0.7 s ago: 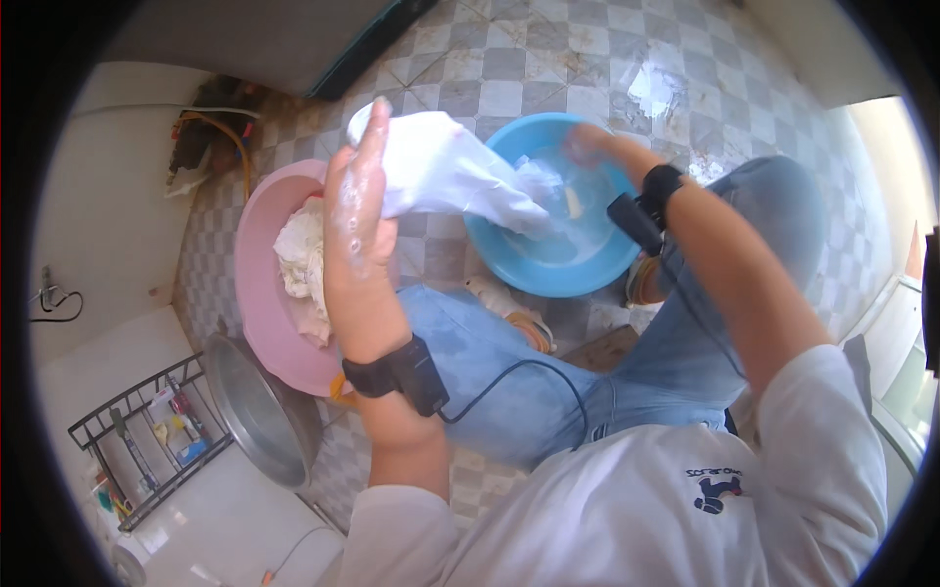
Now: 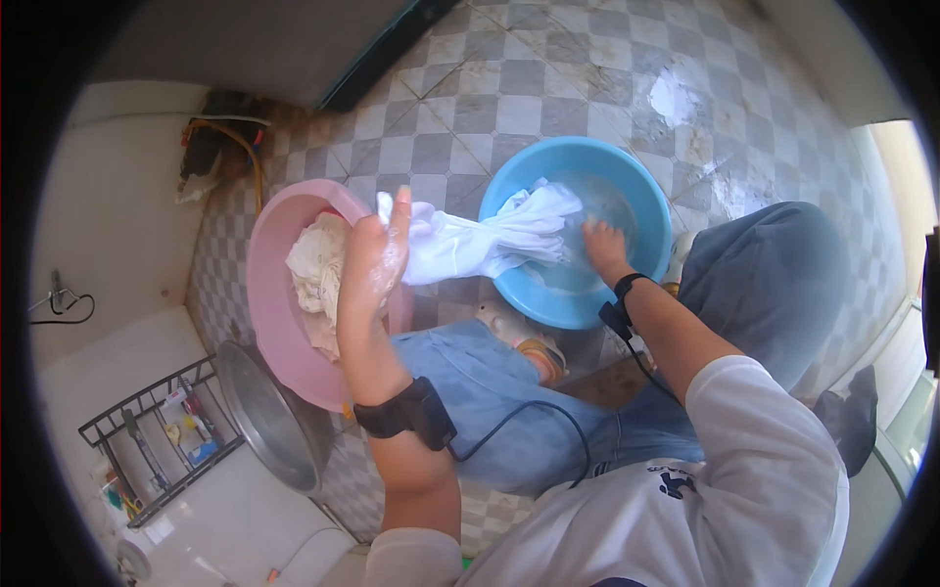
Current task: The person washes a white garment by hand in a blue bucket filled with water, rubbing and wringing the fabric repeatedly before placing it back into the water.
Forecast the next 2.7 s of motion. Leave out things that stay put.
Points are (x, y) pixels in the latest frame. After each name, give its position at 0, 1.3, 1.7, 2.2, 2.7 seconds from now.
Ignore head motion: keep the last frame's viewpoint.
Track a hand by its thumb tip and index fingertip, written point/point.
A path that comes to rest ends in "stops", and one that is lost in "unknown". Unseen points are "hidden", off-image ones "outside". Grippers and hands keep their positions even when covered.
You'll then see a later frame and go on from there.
white garment: (482, 239) (511, 229) (538, 219) stops
small soap bar: hidden (587, 262) (618, 235) (672, 188) (743, 122)
left hand: (408, 186)/(414, 217) (489, 223)/(462, 199) (472, 194)/(442, 172) (488, 172)/(470, 157) (536, 131)/(524, 119)
right hand: (596, 236)/(589, 225) (562, 242)/(560, 248) (575, 197)/(569, 195) (620, 167)/(619, 159) (725, 110)/(732, 127)

